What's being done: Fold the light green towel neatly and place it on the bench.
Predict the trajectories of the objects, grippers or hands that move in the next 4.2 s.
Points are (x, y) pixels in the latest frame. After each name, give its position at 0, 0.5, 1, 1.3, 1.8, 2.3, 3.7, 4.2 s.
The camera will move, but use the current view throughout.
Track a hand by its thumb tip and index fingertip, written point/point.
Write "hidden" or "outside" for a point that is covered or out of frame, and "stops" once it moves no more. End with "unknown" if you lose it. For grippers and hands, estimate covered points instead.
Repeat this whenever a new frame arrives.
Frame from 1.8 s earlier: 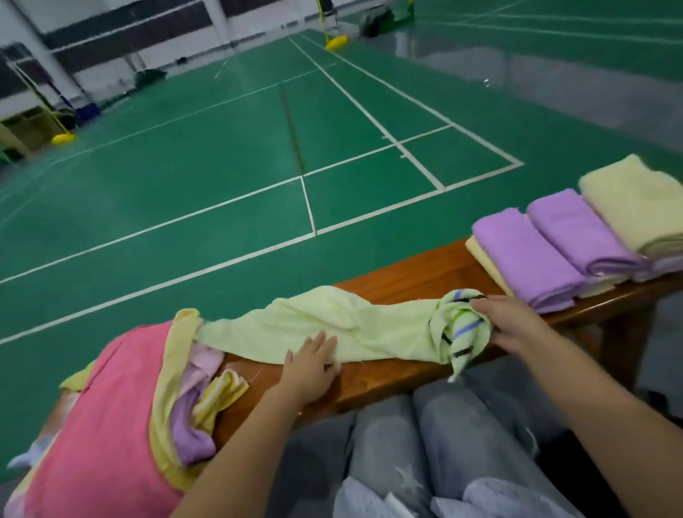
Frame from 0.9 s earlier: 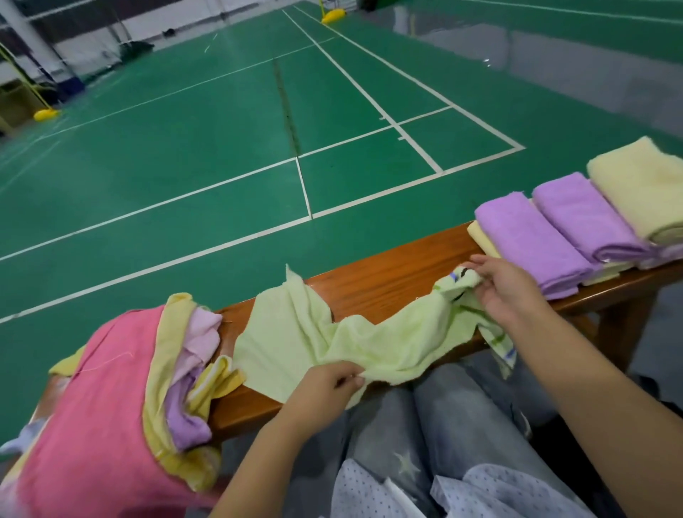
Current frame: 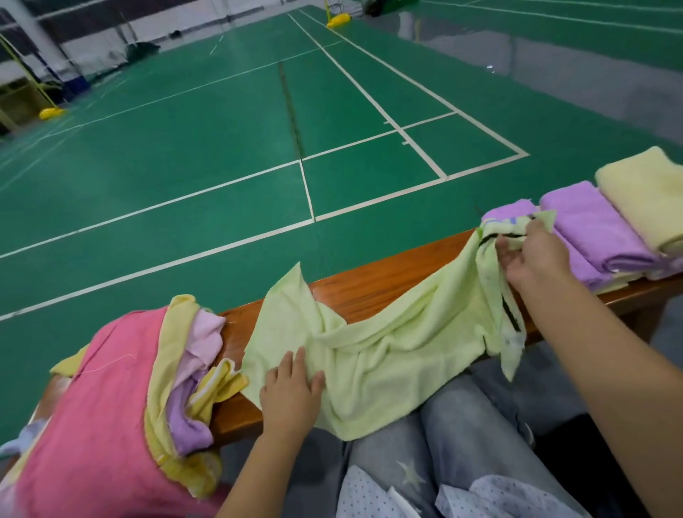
light green striped towel: (390, 352) (387, 350) (382, 353) (388, 354) (412, 372) (433, 299) (373, 242) (383, 320)
left hand: (316, 366)/(296, 343) (314, 335)/(307, 351) (281, 327)/(261, 337) (305, 332)/(311, 339) (387, 337)/(389, 315) (420, 350)/(423, 325) (215, 164)/(203, 157) (304, 391)/(301, 391)
right hand: (527, 223)/(519, 217) (451, 252)/(448, 260) (422, 302)/(415, 306) (404, 317)/(397, 313) (400, 316)/(391, 308) (410, 313)/(406, 313) (456, 120)/(453, 109) (483, 361)/(473, 357)

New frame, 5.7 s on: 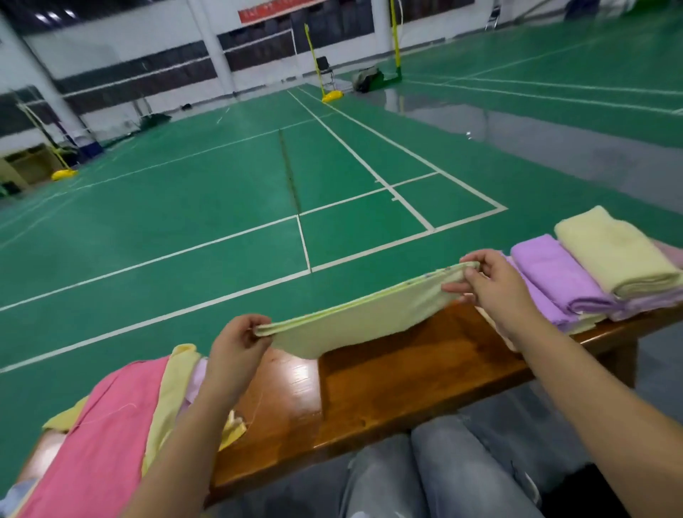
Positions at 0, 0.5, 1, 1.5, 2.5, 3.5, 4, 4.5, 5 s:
light green striped towel: (368, 315) (353, 278) (368, 319) (383, 360) (383, 362) (386, 361) (376, 338) (344, 295) (373, 323)
left hand: (270, 337)/(271, 323) (178, 195)/(171, 196) (227, 251)/(236, 266) (366, 303)/(366, 308) (372, 314)/(375, 308) (367, 323)/(375, 304) (352, 332)/(306, 291) (289, 239)/(296, 239) (276, 251)/(293, 250)
right hand: (467, 265)/(460, 260) (462, 128)/(462, 118) (435, 213)/(432, 210) (378, 295)/(376, 289) (376, 303)/(367, 296) (364, 318)/(369, 293) (384, 268)/(370, 255) (403, 201)/(385, 189) (415, 204)/(397, 196)

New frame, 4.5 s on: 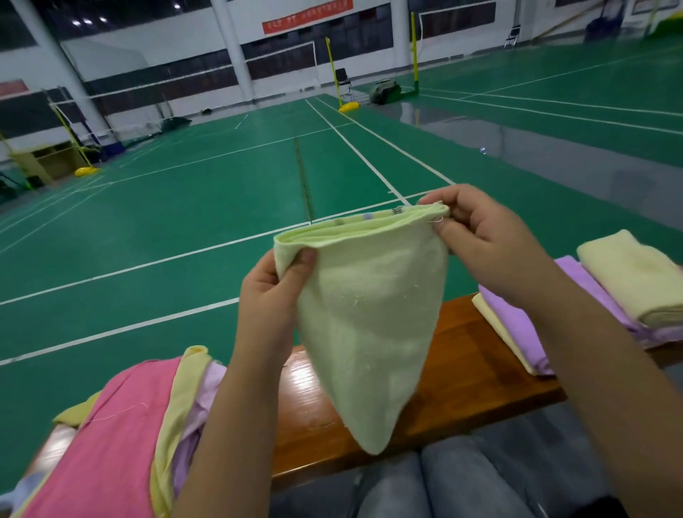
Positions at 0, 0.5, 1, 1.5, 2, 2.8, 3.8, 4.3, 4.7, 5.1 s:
light green striped towel: (368, 310) (405, 351) (384, 280) (416, 439) (405, 404) (399, 401) (399, 394) (390, 397) (371, 410) (394, 422)
left hand: (316, 251)/(323, 251) (304, 263)/(319, 262) (322, 248)/(327, 248) (374, 461)/(383, 448) (358, 363)/(342, 351) (370, 434)/(378, 409) (355, 371)/(353, 389) (313, 385)/(310, 389) (362, 415)/(365, 434) (382, 401)/(390, 418)
right hand: (432, 218)/(415, 205) (445, 222)/(427, 213) (443, 221)/(432, 206) (477, 444)/(463, 436) (431, 347)/(434, 331) (453, 474)/(426, 421) (440, 386)/(454, 401) (408, 388)/(411, 366) (385, 418)/(395, 414) (403, 428)/(408, 429)

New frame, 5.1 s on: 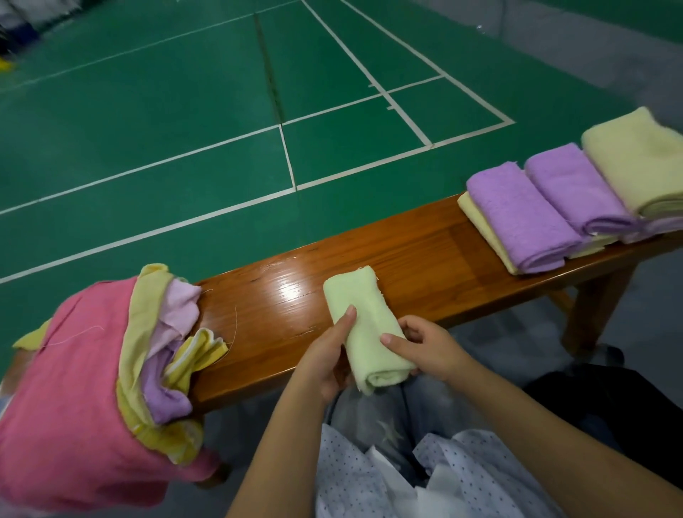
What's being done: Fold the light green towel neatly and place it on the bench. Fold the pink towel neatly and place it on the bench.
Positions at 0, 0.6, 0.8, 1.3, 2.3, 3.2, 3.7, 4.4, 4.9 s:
light green striped towel: (368, 329) (456, 285) (498, 267) (547, 202) hidden hidden (548, 199) stops
pink towel: (66, 397) (66, 397) (66, 397) (66, 397) (69, 387) (208, 358) (308, 313) (360, 294) (350, 297)
left hand: (358, 308)/(366, 324) (442, 284)/(446, 276) (485, 269)/(487, 255) (499, 215)/(484, 214) (113, 397)/(91, 396) (100, 273)/(108, 278) (167, 178)/(169, 188) (301, 333)/(291, 305) (252, 286)/(256, 300)
right hand: (379, 333)/(384, 334) (468, 276)/(452, 277) (489, 253)/(495, 243) (546, 197)/(567, 197) (262, 329)/(261, 331) (250, 295)/(242, 243) (371, 204)/(377, 221) (434, 283)/(442, 271) (412, 225)/(426, 229)

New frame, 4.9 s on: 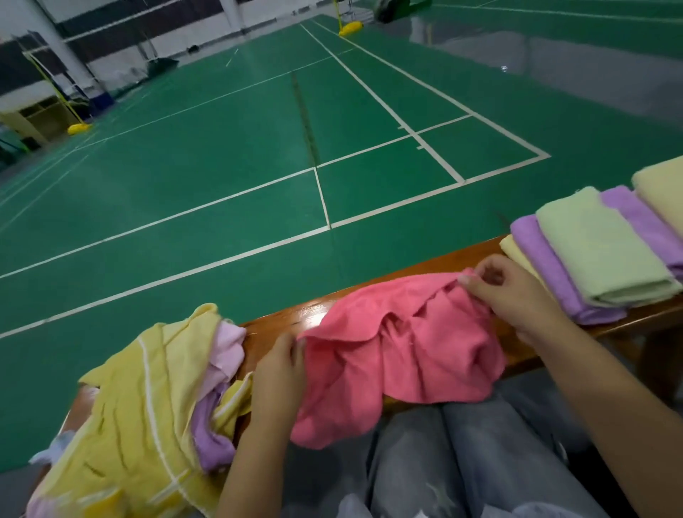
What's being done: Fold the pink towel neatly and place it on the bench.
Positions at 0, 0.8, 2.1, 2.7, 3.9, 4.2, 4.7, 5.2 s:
pink towel: (395, 347) (406, 353) (415, 356) (410, 351) (441, 354) (391, 252) (390, 342) (396, 342)
left hand: (299, 335)/(303, 349) (397, 377)/(376, 341) (418, 355)/(415, 364) (431, 359)/(442, 355) (302, 257)/(305, 257) (207, 179)/(210, 172) (291, 413)/(298, 398) (294, 420)/(299, 412)
right hand: (458, 276)/(473, 281) (454, 358)/(449, 336) (460, 346)/(461, 343) (432, 354)/(433, 345) (518, 288)/(508, 284) (503, 138)/(498, 127) (518, 372)/(509, 364) (518, 379)/(508, 367)

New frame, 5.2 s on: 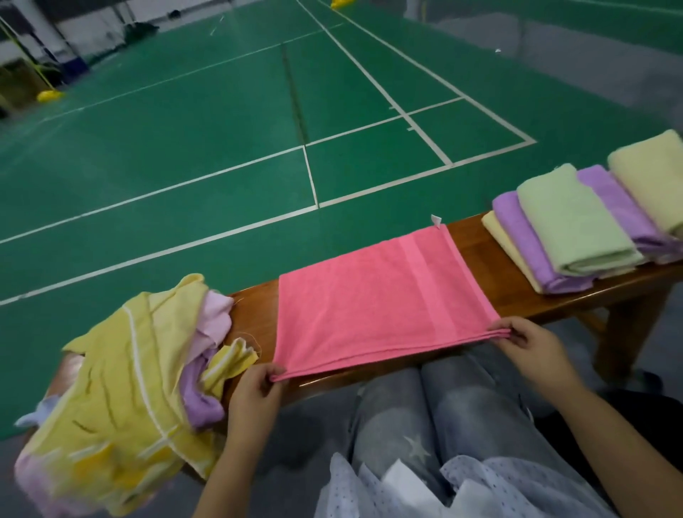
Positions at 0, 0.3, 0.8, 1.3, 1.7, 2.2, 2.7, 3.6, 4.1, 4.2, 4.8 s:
pink towel: (379, 302) (383, 265) (422, 269) (395, 303) (414, 342) (413, 345) (418, 349) (424, 293) (433, 266) (432, 264) (442, 266)
left hand: (280, 381)/(285, 372) (261, 306)/(259, 306) (158, 188)/(158, 189) (278, 237)/(270, 243) (403, 271)/(395, 269) (403, 272)/(403, 265) (407, 284)/(419, 249) (353, 276)/(336, 222) (347, 269)/(345, 236) (352, 259)/(335, 228) (342, 254)/(346, 226)
right hand: (491, 343)/(482, 330) (498, 264)/(494, 253) (536, 102)/(535, 84) (463, 196)/(463, 196) (411, 256)/(404, 251) (406, 257)/(398, 251) (405, 261)/(394, 237) (458, 180)/(446, 166) (461, 140)/(452, 125) (469, 135)/(461, 120) (467, 135)/(460, 130)

